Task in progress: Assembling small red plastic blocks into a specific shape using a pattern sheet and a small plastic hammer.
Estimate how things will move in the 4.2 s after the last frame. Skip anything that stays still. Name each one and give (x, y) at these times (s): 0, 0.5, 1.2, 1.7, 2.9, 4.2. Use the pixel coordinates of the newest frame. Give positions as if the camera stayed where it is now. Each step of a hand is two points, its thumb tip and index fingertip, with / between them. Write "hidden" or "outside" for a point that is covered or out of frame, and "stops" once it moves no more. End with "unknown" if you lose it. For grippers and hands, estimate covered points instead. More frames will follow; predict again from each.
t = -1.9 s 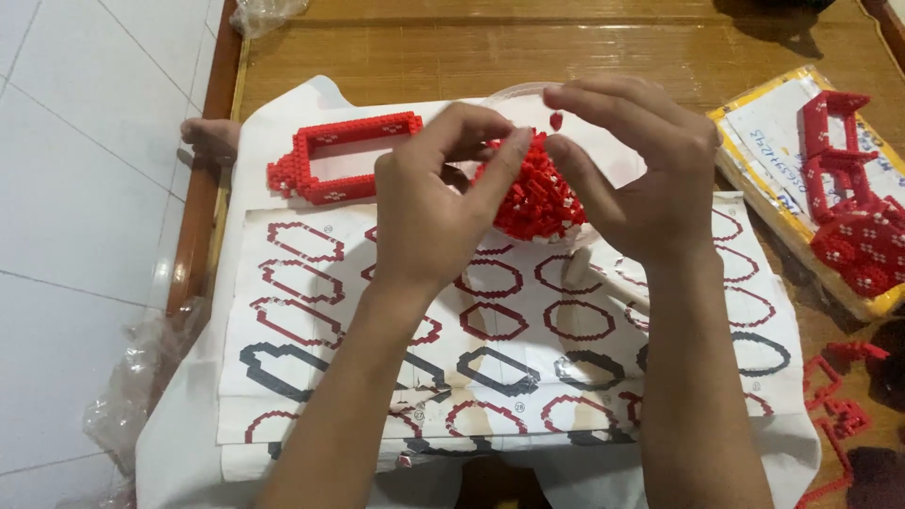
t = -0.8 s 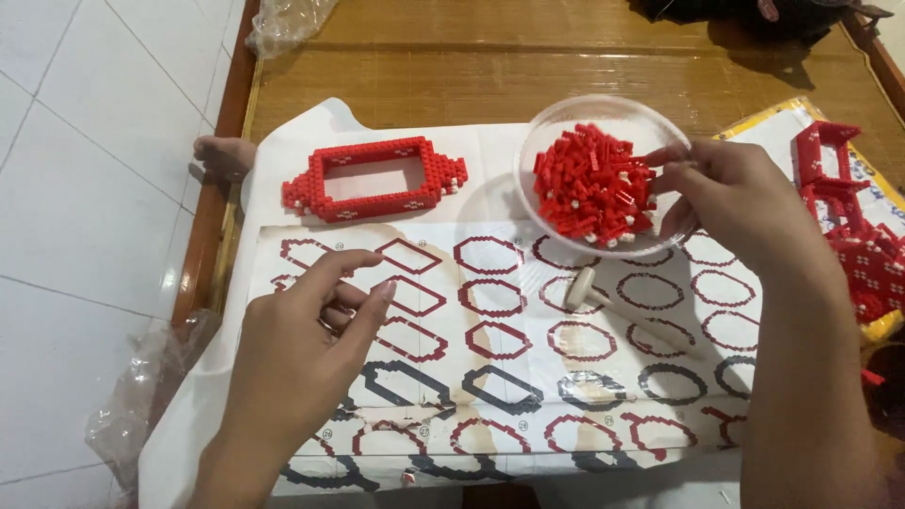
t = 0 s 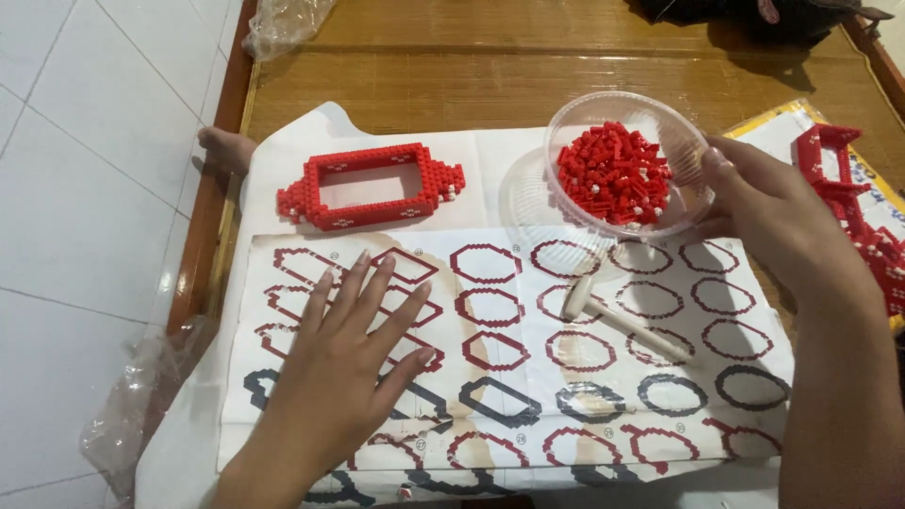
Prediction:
small red block strip: hidden hidden hidden (487, 320) (430, 292) (466, 276)
left hand: (432, 355)/(427, 284) (435, 350)/(431, 285) (433, 345)/(426, 279) (484, 339)/(490, 314) (417, 305)/(420, 297) (458, 289)/(459, 271)
right hand: (717, 155)/(706, 151) (639, 203)/(639, 159) (639, 178)/(632, 155) (508, 337)/(495, 318) (602, 182)/(582, 161) (499, 291)/(484, 275)

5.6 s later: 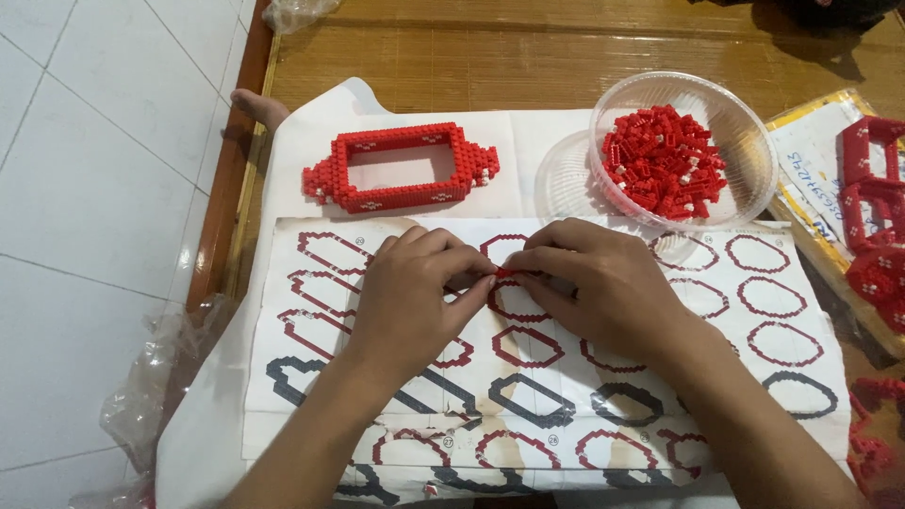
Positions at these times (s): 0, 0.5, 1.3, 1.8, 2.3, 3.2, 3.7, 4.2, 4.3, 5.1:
small red block strip: (502, 273) (499, 271) (478, 297) (489, 287) (512, 284) (508, 298) (506, 278) (498, 280) (499, 280) (501, 272)
left hand: (487, 280)/(487, 275) (487, 281)/(486, 277) (455, 309)/(454, 302) (479, 303)/(480, 283) (520, 290)/(518, 258) (511, 319)/(504, 289) (476, 299)/(492, 275) (468, 293)/(487, 271) stops
right hand: (527, 284)/(512, 268) (525, 280)/(509, 271) (682, 229)/(673, 219) (707, 184)/(692, 149) (652, 188)/(642, 169) (537, 283)/(530, 273) (539, 293)/(521, 271) (531, 299)/(515, 280) (528, 297)/(518, 281) (528, 283)/(515, 267)

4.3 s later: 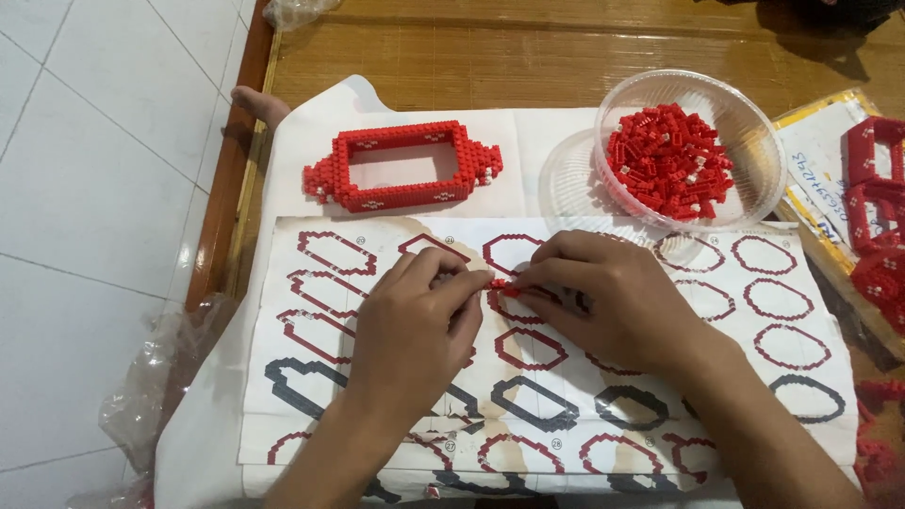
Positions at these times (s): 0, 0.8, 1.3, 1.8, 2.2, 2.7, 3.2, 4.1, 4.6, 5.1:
small red block strip: (501, 286) (502, 277) (504, 276) (504, 275) (505, 274) (505, 275) (505, 274) (496, 274) (505, 283) (514, 264)
left hand: (467, 299)/(486, 276) (467, 292)/(487, 271) (468, 291)/(489, 269) (469, 291)/(488, 269) (469, 292)/(488, 270) (470, 291)/(488, 270) (469, 292)/(488, 270) (471, 297)/(488, 274) (457, 315)/(489, 280) (481, 272)/(501, 262)
right hand: (529, 302)/(519, 286) (529, 289)/(516, 271) (525, 292)/(515, 274) (525, 290)/(516, 272) (525, 287)/(515, 272) (525, 287)/(515, 271) (527, 287)/(516, 270) (516, 298)/(507, 278) (615, 265)/(594, 249) (700, 193)/(687, 163)

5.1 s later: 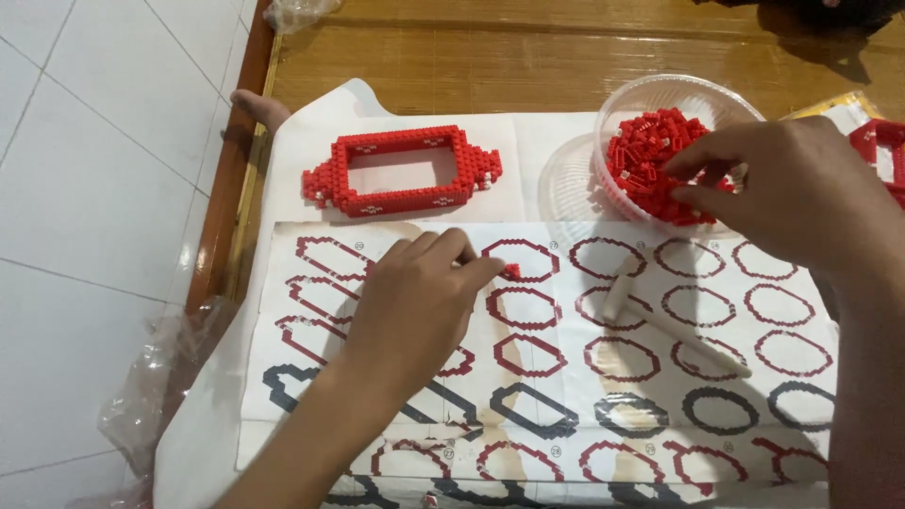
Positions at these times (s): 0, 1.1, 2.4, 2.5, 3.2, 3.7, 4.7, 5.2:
right hand: (698, 198)/(685, 168) (637, 181)/(619, 158) (692, 170)/(660, 141) (686, 173)/(670, 145) (708, 220)/(698, 184) (715, 161)/(707, 107) (745, 158)/(722, 123) (706, 182)/(698, 171)

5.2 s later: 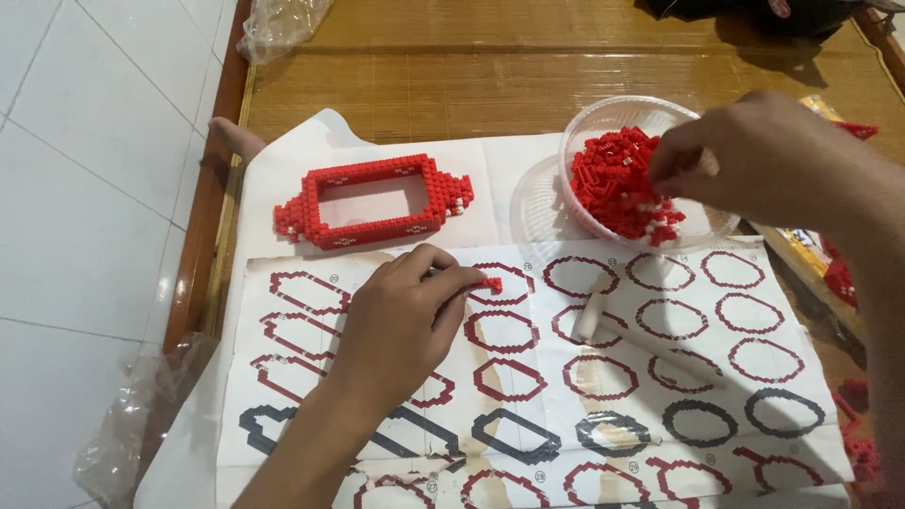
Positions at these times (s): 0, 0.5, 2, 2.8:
tiny red block: hidden hidden (533, 274) (507, 285)
right hand: (675, 191)/(667, 180) (691, 200)/(692, 167) (548, 292)/(526, 280) (523, 298)/(507, 282)

